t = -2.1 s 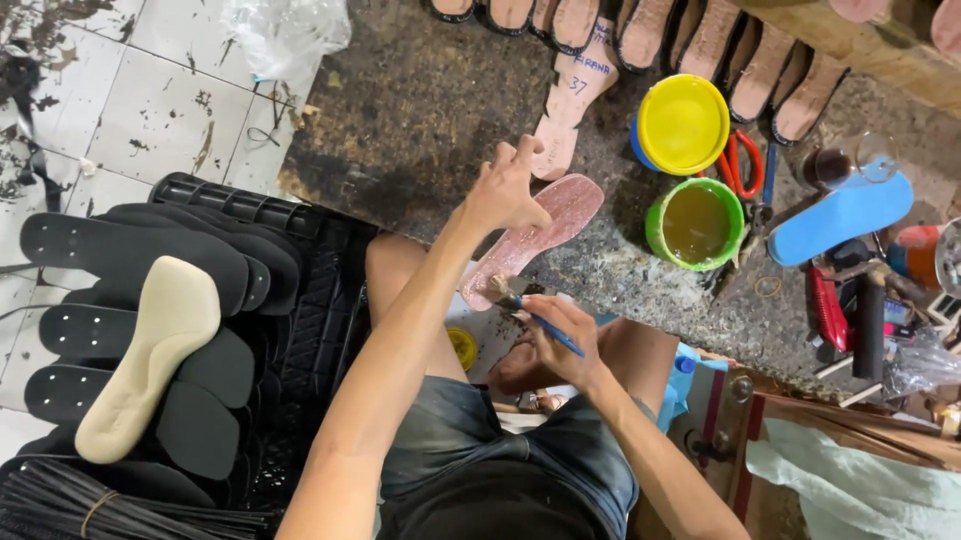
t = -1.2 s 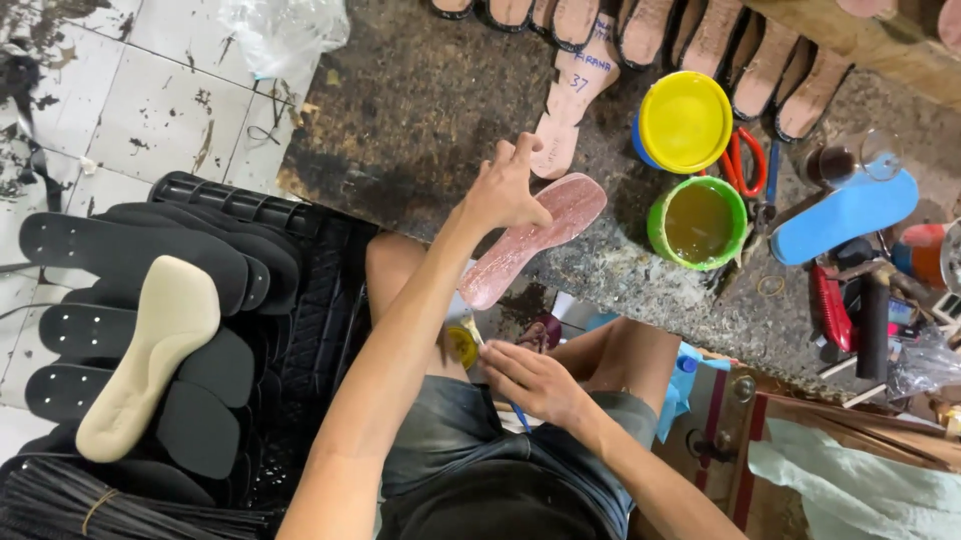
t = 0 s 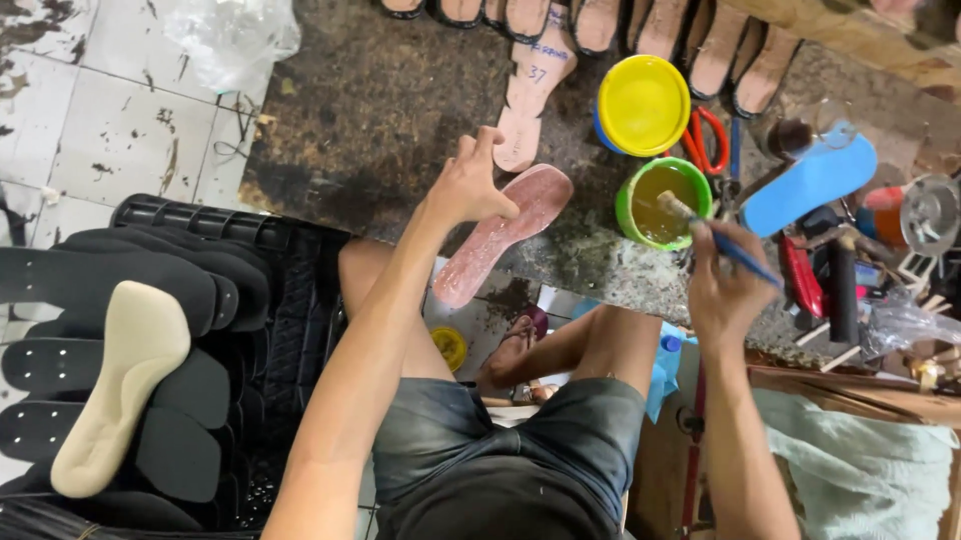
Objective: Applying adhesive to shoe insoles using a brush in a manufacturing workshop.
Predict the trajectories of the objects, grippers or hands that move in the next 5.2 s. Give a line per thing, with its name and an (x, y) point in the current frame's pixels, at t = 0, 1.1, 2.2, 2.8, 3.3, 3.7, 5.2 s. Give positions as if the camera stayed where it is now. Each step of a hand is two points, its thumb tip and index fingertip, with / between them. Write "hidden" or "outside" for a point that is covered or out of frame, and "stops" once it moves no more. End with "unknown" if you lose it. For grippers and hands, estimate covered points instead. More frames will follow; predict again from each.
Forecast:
blue-handled glue brush: (718, 239) (483, 334) (556, 247) (626, 219) (682, 315) (641, 316) (690, 372)
left hand: (507, 221)/(500, 148) (507, 220)/(497, 148) (446, 286)/(443, 281) (454, 306)/(448, 283) (438, 298)/(429, 277) (476, 317)/(430, 270) unknown
right hand: (690, 230)/(690, 231) (472, 328)/(472, 324) (536, 242)/(532, 242) (606, 210)/(608, 209) (662, 299)/(661, 297) (621, 304)/(624, 301) (679, 362)/(667, 364)

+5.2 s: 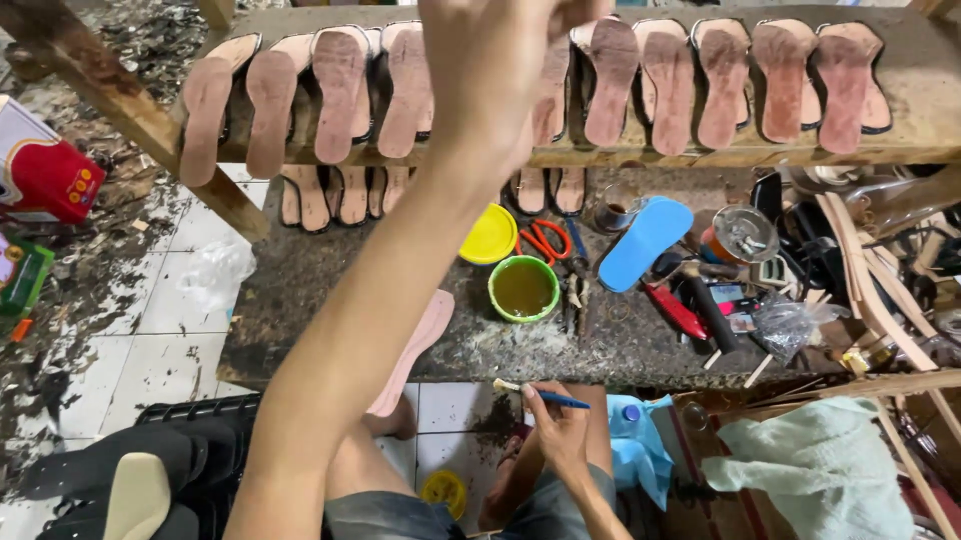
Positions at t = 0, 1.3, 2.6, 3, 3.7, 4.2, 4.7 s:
blue-handled glue brush: (542, 395) (528, 379) (554, 289) (550, 335) (580, 286) (432, 311) (420, 301)
left hand: (565, 27)/outside (400, 187)/(388, 128) (391, 406)/(368, 372) (390, 406)/(369, 375) (391, 406)/(369, 381) (388, 406)/(370, 380) (383, 404)/(366, 378)
right hand: (526, 388)/(525, 395) (510, 374)/(511, 377) (540, 284)/(541, 288) (553, 318)/(549, 327) (572, 270)/(573, 277) (421, 310)/(423, 312) (413, 301)/(410, 299)

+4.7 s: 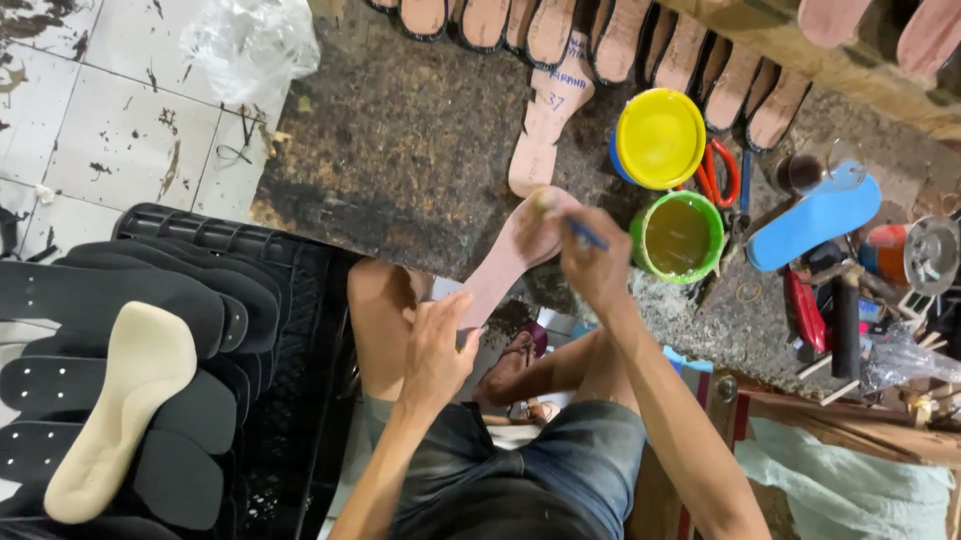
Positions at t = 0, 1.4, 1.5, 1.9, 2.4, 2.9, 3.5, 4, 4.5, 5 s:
blue-handled glue brush: (572, 224) (527, 300) (539, 285) (565, 225) (501, 344) (511, 349) (498, 367) (501, 337) (517, 363) (544, 321)
left hand: (478, 329)/(472, 297) (478, 331)/(472, 292) (476, 332)/(470, 290) (472, 336)/(466, 289) (521, 238)/(539, 172) (525, 244)/(532, 171) stops
right hand: (560, 219)/(560, 216) (520, 291)/(515, 286) (525, 283)/(519, 280) (547, 232)/(545, 233) (505, 340)/(497, 326) (506, 352)/(505, 335) (488, 360)/(488, 349) (490, 341)/(491, 336) (508, 374)/(501, 352) (522, 324)/(524, 313)

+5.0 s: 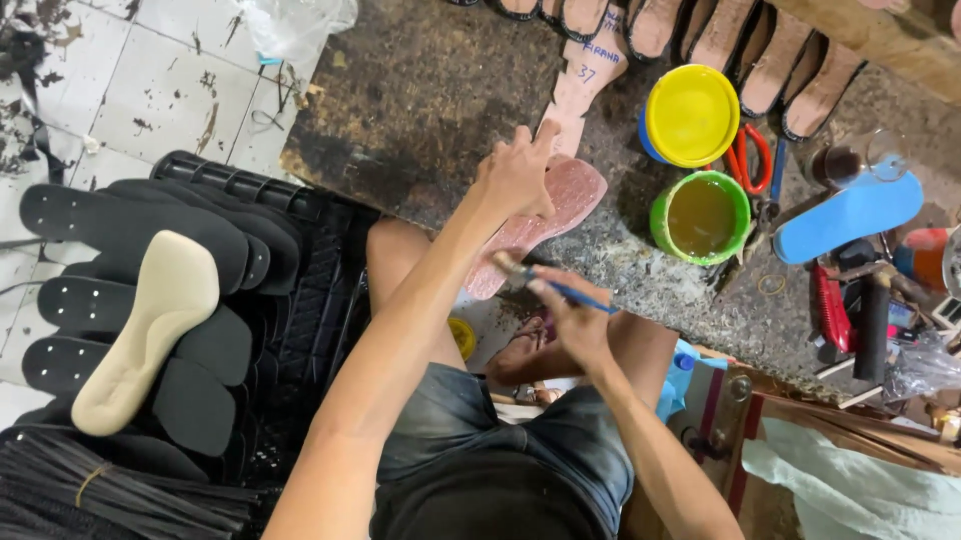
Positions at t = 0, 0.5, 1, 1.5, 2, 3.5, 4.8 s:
blue-handled glue brush: (553, 285) (540, 339) (576, 286) (581, 257) (610, 199) (721, 379) (768, 381)
pink insole: (535, 228) (532, 228) (534, 236) (535, 231) (537, 227) outside hidden
left hand: (540, 213)/(552, 138) (541, 209)/(555, 133) (496, 313)/(482, 258) (494, 302)/(486, 259) (500, 296)/(496, 256) (824, 329)/(851, 248) outside
right hand: (531, 287)/(533, 277) (536, 334)/(528, 316) (585, 259)/(583, 242) (572, 247)/(569, 247) (593, 207)/(590, 203) (707, 369)/(712, 357) (750, 370)/(755, 361)

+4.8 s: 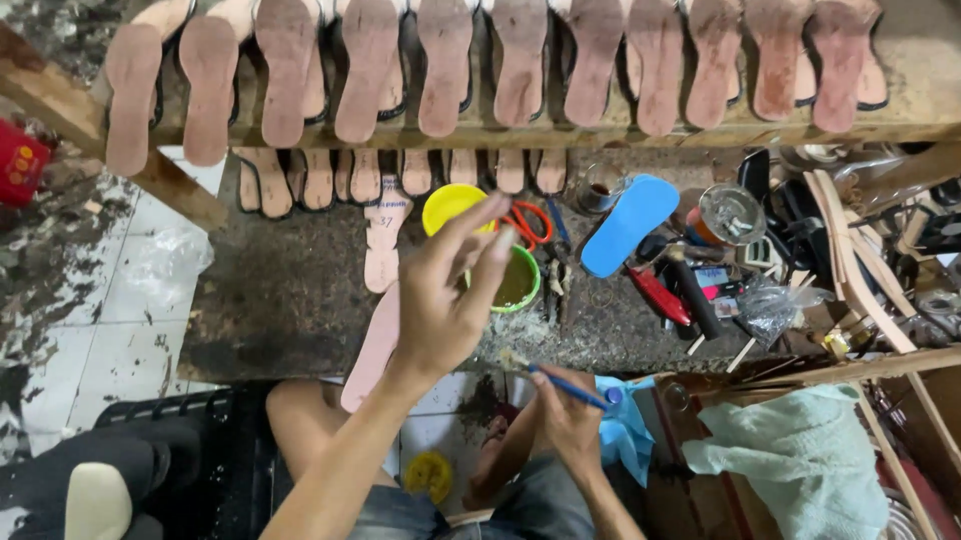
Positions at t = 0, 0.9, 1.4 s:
blue-handled glue brush: (556, 380) (559, 306) (400, 317)
left hand: (503, 247)/(497, 202) (374, 409)/(349, 372) (361, 412)/(342, 379)
right hand: (538, 377)/(539, 369) (548, 298)/(545, 308) (390, 314)/(394, 309)

